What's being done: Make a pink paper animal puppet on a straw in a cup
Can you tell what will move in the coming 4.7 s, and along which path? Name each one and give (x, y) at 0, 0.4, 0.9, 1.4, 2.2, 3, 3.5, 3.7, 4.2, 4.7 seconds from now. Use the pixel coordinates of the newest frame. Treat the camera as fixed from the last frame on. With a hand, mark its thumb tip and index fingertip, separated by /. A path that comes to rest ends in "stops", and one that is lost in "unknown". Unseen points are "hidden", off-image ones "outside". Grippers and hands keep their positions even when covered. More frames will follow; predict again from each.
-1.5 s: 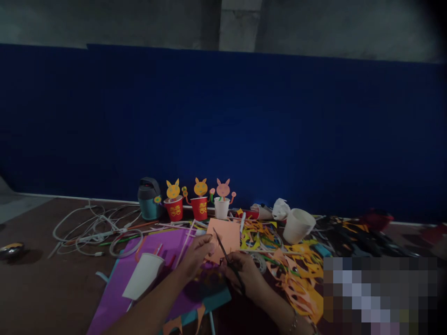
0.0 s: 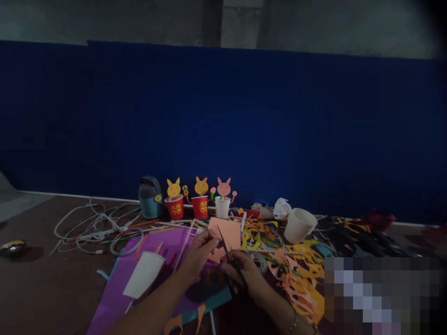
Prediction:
small pink paper cutout: (216, 238) (217, 243) (217, 244) (218, 246) (218, 249) (219, 252) stops
left hand: (219, 240)/(219, 243) (219, 241)/(219, 243) (219, 241)/(219, 242) (219, 239)/(220, 243) (218, 238)/(218, 246) (221, 242)/(219, 249) (221, 243)/(220, 251) (220, 243)/(218, 252) stops

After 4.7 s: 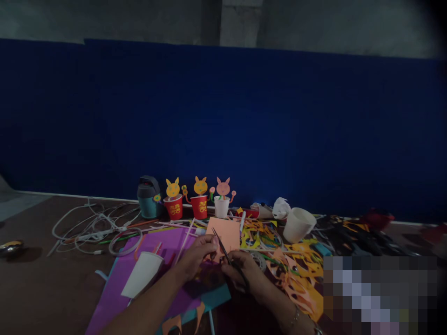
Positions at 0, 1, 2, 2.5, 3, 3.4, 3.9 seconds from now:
black-handled scissors: (226, 256) (244, 243) (242, 243) (243, 242) (230, 246) stops
small pink paper cutout: (218, 254) (209, 239) (228, 248) (229, 243) (226, 244) stops
left hand: (218, 246)/(214, 252) (215, 242)/(211, 239) (226, 246)/(225, 253) (227, 244)/(224, 252) unknown
right hand: (220, 268)/(227, 268) (234, 244)/(237, 244) (232, 247)/(235, 240) (232, 248)/(236, 241) (223, 258)/(226, 255) (222, 260)/(225, 259) (221, 262)/(226, 260)

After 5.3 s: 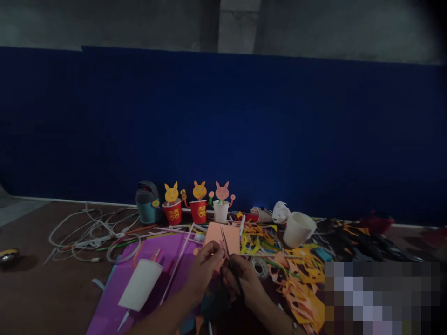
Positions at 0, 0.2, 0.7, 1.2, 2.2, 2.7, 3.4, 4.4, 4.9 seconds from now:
left hand: (224, 250)/(220, 258) (222, 250)/(219, 257) (217, 250)/(213, 258) (215, 245)/(215, 256) (225, 250)/(218, 262) (225, 251)/(219, 261) (225, 251)/(220, 260) (221, 245)/(217, 254) (218, 243)/(214, 250)
right hand: (218, 270)/(226, 275) (219, 273)/(226, 275) (216, 276)/(224, 280) (217, 274)/(224, 280) (225, 261)/(227, 261) (219, 270)/(226, 273) stops

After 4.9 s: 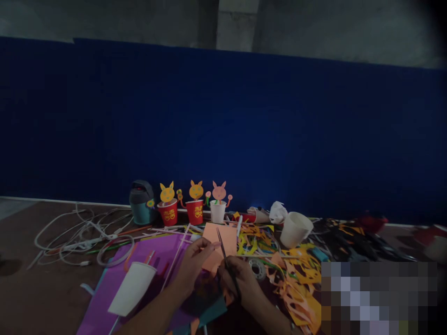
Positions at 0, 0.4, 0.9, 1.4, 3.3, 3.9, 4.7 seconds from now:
small pink paper cutout: (217, 246) (217, 250) (215, 248) (213, 246) (213, 252) (223, 257) (222, 254)
left hand: (215, 244)/(211, 252) (216, 248)/(211, 254) (213, 245)/(213, 249) (211, 241)/(213, 247) (215, 250)/(210, 255) (221, 257)/(217, 263) (220, 254)/(217, 261)
right hand: (217, 271)/(223, 278) (216, 271)/(221, 275) (217, 272)/(222, 279) (217, 274)/(221, 279) (216, 276)/(222, 280) (222, 261)/(225, 267) (216, 271)/(224, 274)

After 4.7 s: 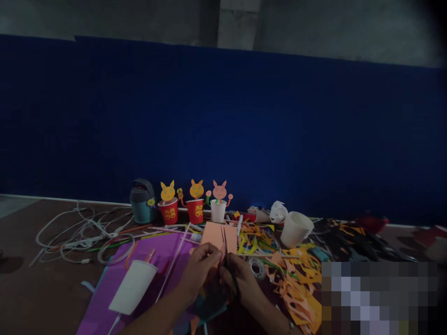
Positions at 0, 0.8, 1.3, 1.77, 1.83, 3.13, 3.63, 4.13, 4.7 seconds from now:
black-handled scissors: (226, 254) (226, 254) (227, 255) (226, 255) (227, 255) (224, 241) (239, 242) (239, 242) (222, 246)
small pink paper cutout: (222, 253) (222, 253) (221, 253) (220, 253) (219, 253) (209, 247) hidden hidden (192, 253)
left hand: (220, 253)/(217, 260) (221, 251)/(217, 260) (220, 251)/(217, 260) (218, 250)/(215, 258) (218, 250)/(214, 257) (211, 245)/(212, 252) (258, 249)/(259, 249) (224, 230)/(222, 235) (193, 259)/(190, 267)
right hand: (216, 270)/(224, 273) (216, 271)/(223, 273) (218, 269)/(223, 275) (217, 270)/(224, 276) (216, 271)/(224, 276) (234, 253)/(229, 256) unknown

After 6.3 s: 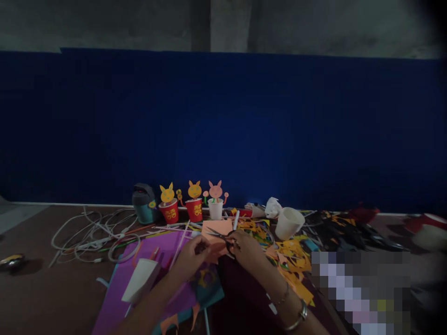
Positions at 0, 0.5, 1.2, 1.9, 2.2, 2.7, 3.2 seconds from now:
pink paper animal head: (212, 251) (205, 261) (200, 269) hidden hidden hidden hidden
right hand: (237, 245)/(228, 240) (216, 258)/(213, 261) (217, 251)/(213, 256) (221, 246)/(216, 247) (221, 246)/(217, 250) (222, 248)/(217, 250) (214, 262)/(208, 266)

